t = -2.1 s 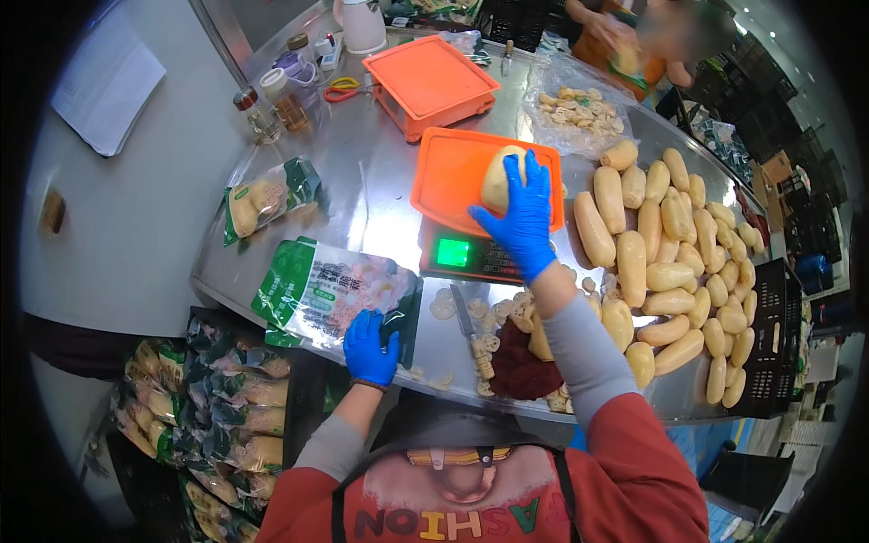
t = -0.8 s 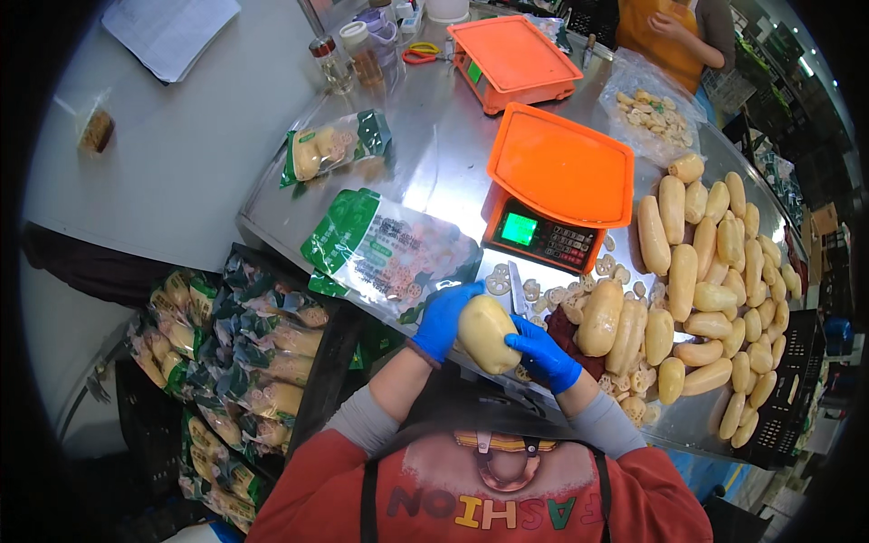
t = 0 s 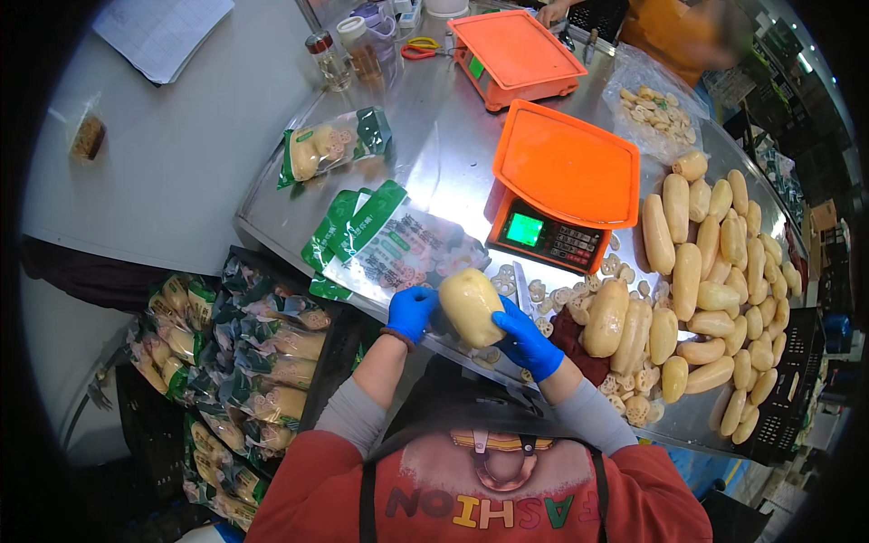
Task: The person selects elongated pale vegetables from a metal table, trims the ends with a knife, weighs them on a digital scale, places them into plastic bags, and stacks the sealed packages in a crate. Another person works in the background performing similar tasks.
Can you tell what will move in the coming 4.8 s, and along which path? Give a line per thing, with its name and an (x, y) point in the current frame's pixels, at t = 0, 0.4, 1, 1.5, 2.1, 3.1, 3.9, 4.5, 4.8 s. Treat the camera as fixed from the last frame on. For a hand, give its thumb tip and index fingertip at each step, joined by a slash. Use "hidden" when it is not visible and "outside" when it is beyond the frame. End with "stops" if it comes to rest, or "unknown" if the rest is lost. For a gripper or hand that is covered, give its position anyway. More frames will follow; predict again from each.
plump pale lotus root: (471, 307) (471, 302) (465, 296) (438, 258) (424, 238) (371, 233) (370, 221) stops
green and clear plastic bag: (405, 247) (399, 248) (399, 254) (391, 247) (412, 240) (397, 250) (388, 248) stops
left hand: (437, 295)/(438, 298) (438, 287)/(435, 285) (458, 299)/(457, 292) (459, 295)/(466, 284) (415, 284)/(401, 267) (434, 302)/(443, 309) (358, 229)/(381, 234) (364, 230)/(389, 227) (358, 235)/(380, 232)
right hand: (499, 315)/(477, 293) (483, 306)/(491, 282) (456, 316)/(465, 282) (458, 288)/(454, 275) (437, 260)/(423, 254) (412, 281)/(404, 269) (664, 377)/(674, 369) (716, 351)/(727, 348) (714, 290)/(736, 292)

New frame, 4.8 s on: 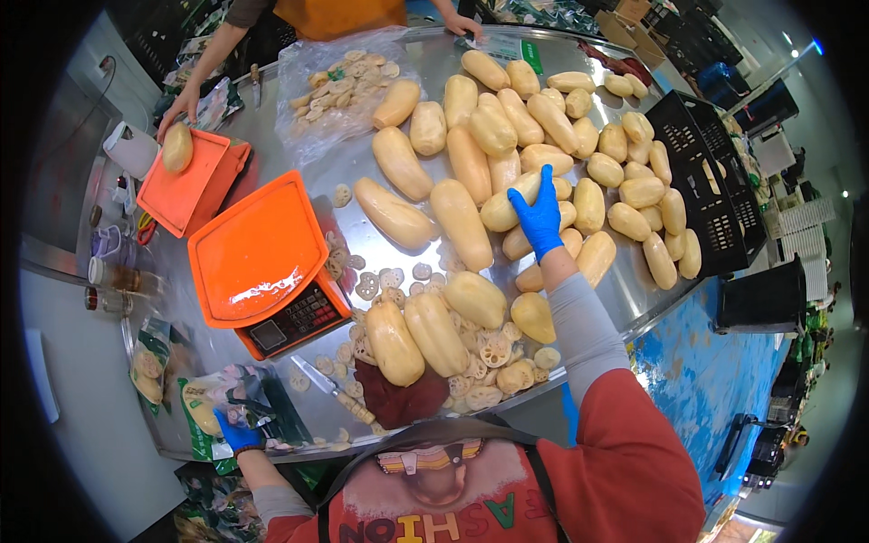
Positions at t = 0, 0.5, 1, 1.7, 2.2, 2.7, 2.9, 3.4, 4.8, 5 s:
oval pale lotus root: (604, 170) (604, 170) (600, 166) (632, 203) (419, 358) (297, 430) (285, 429) (284, 431) (313, 439) (298, 453)
wooden-handled knife: (337, 394) (337, 394) (337, 394) (337, 394) (337, 394) (337, 394) (339, 378) (342, 369) (349, 389) (392, 329)
left hand: (217, 409)/(229, 392) (212, 420)/(224, 406) (211, 422)/(223, 409) (214, 406)/(226, 391) (225, 425)/(223, 419) (284, 438)/(300, 406) (267, 437)/(288, 410) (280, 445)/(293, 400) (345, 457)/(299, 400) (330, 473)/(281, 407)
right hand: (513, 193)/(546, 169) (601, 175)/(615, 158) (594, 176)/(613, 152) (628, 207)/(619, 176) (427, 369)/(432, 302) (338, 416)/(322, 379) (354, 401)/(353, 373) (363, 401)/(351, 381) (370, 384)/(360, 376) (403, 343)/(401, 335)

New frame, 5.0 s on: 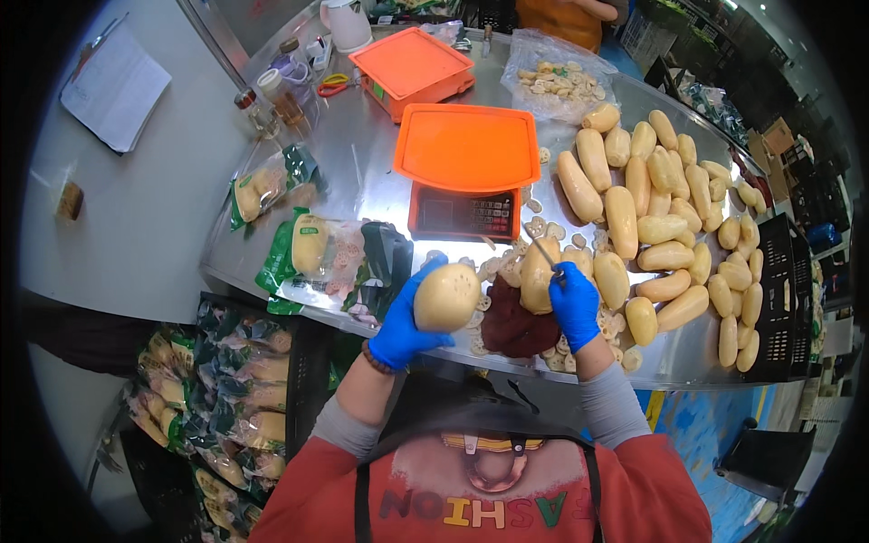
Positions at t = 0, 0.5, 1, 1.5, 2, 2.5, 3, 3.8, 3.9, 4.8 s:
plump pale lotus root: (310, 244) (310, 244) (310, 244) (310, 244) (310, 244) (310, 244) (312, 250) (312, 251) (308, 249) (408, 177)
oval pale lotus root: (447, 297) (481, 296) (476, 297) (489, 283) (454, 274) (409, 260) (370, 272) (349, 259) (347, 262) (446, 180)
green and clear plastic bag: (341, 259) (341, 259) (341, 259) (341, 259) (341, 259) (339, 258) (345, 261) (342, 257) (340, 257) (407, 265)
left hand: (454, 337)/(440, 260) (461, 303)/(486, 281) (418, 267)/(469, 256) (402, 274)/(452, 260) (401, 275)/(444, 268) (378, 289)/(382, 293) (385, 308)/(390, 310) (377, 310)/(384, 312) (368, 313)/(374, 315) (327, 262)/(342, 272)
right hand: (549, 278)/(551, 271) (493, 308)/(484, 274) (478, 313)/(504, 268) (475, 312)/(500, 259) (448, 294)/(458, 251) (392, 273)/(411, 245) (382, 271)/(389, 274) (358, 279)/(350, 258) (359, 280)/(349, 259) (426, 245)/(421, 231)

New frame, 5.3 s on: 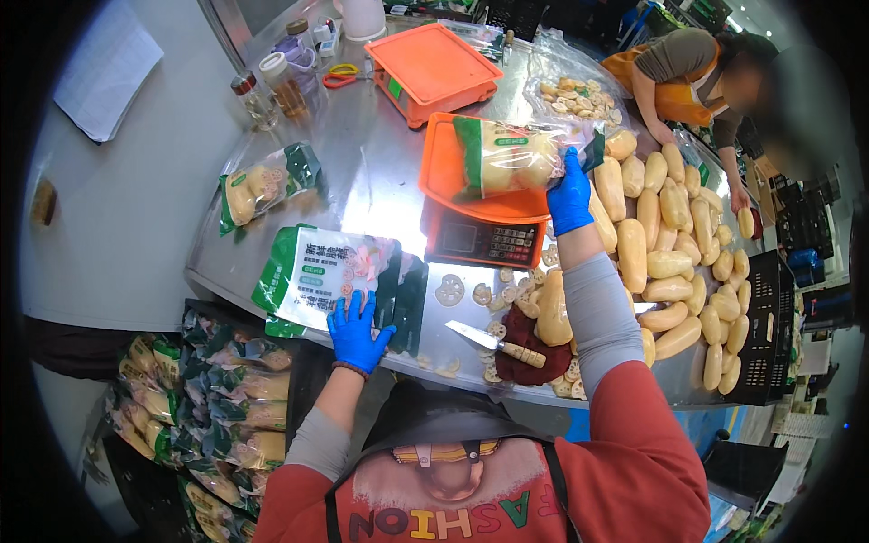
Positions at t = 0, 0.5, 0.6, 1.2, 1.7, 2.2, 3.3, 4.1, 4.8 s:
green and clear plastic bag: (524, 157) (527, 164) (527, 164) (517, 156) (366, 332) (246, 440) (256, 485) (263, 491) (256, 483)
left hand: (392, 331)/(370, 299) (389, 330)/(365, 296) (387, 330)/(362, 296) (384, 320)/(361, 290) (343, 383)/(285, 333) (240, 461)/(226, 441) (245, 491)/(241, 492) (244, 489)/(231, 482) (230, 487)/(215, 487)
right hand: (572, 149)/(566, 141) (605, 227)/(590, 225) (601, 227)/(586, 224) (570, 164)/(561, 158) (400, 279)/(368, 261) (238, 405)/(222, 393) (287, 461)/(285, 454) (265, 489)/(264, 484) (287, 461)/(271, 446)

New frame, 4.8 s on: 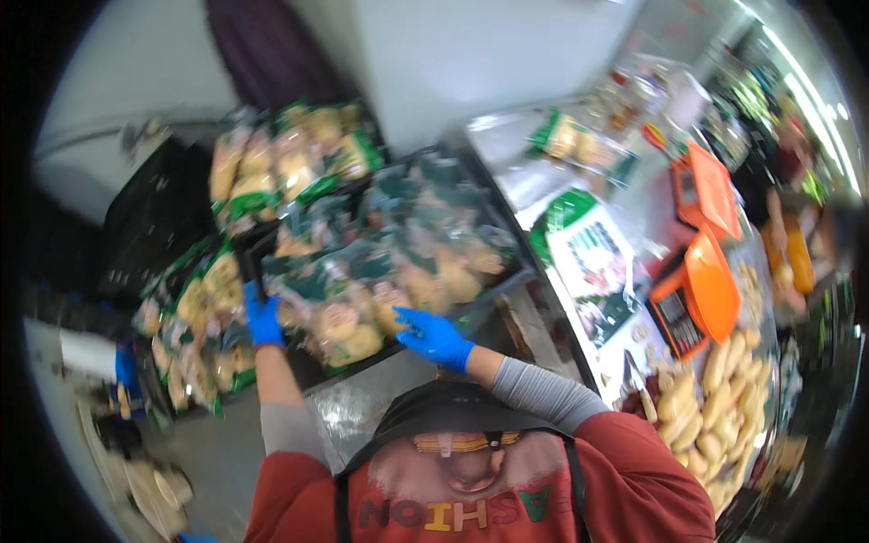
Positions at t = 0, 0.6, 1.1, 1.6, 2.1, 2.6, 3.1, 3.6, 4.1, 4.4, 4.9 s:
wooden-handled knife: (640, 390) (640, 390) (640, 390) (640, 390) (640, 390) (640, 390) (622, 389) (713, 407) (701, 408) (693, 404) (667, 426)
thick pale lotus root: hidden hidden (765, 412) (749, 399) (759, 406) (740, 385) (717, 369) (724, 384) (716, 397) (712, 398) (734, 358)
left hand: (280, 297)/(260, 280) (573, 296)/(579, 277) (572, 276)/(566, 272) (570, 283)/(565, 274) (572, 283)/(565, 274) (680, 353)/(681, 337) (701, 370)/(694, 347) (704, 398)/(708, 361) (694, 413)/(708, 378) (691, 414)/(707, 380) (709, 373)/(735, 334)
right hand: (405, 336)/(401, 311) (608, 399)/(612, 383) (707, 452)/(713, 448) (737, 401)/(752, 405) (756, 415)/(754, 404) (716, 398)/(722, 382) (622, 403)/(628, 392) (702, 424)/(705, 411) (694, 423)/(708, 412) (687, 423)/(695, 414) (665, 431)/(670, 425)

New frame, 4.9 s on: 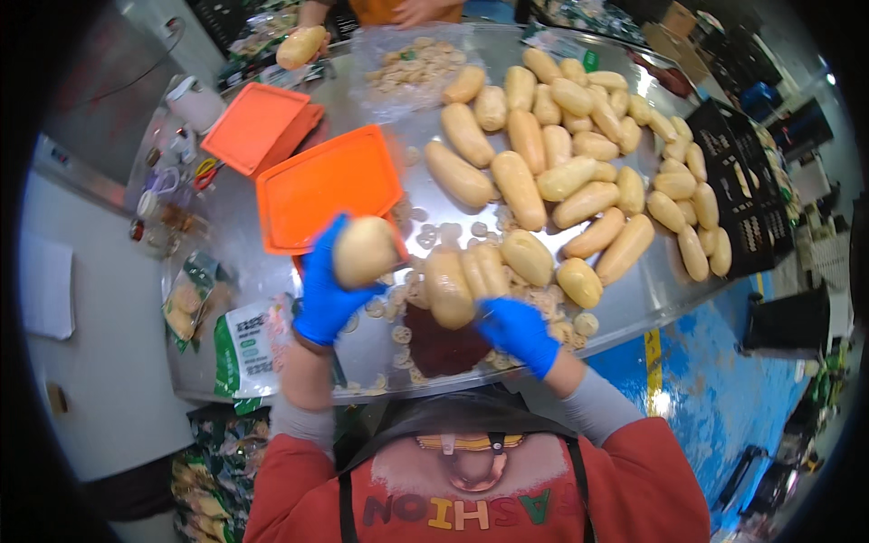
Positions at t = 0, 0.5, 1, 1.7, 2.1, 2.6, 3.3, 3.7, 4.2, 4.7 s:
wooden-handled knife: (481, 314) (452, 351) (426, 383) (434, 381) (403, 349) (361, 368) stops
thick pale lotus root: (364, 252) (313, 194) (311, 192) (311, 192) (311, 192) (311, 192) (311, 192) (285, 205) (309, 338) (312, 332)
short yellowish lotus root: (578, 282) (578, 282) (577, 278) (536, 251) (461, 231) (354, 160) (330, 167) (341, 174) stops
left hand: (386, 288)/(347, 219) (296, 209)/(311, 173) (304, 302)/(280, 277) (438, 387)/(444, 370) (416, 351)/(425, 341) (370, 363)/(365, 339) (321, 357)/(307, 351) (322, 356)/(313, 356) (304, 356)/(306, 356) (302, 360)/(298, 359)
right hand: (486, 321)/(484, 307) (427, 359)/(426, 351) (570, 294)/(592, 254) (563, 263)/(527, 223) (471, 230)/(458, 204) (354, 175)/(372, 135) (337, 166)/(342, 141) (287, 218)/(290, 172) (313, 324)/(309, 327) (308, 336)/(314, 312)

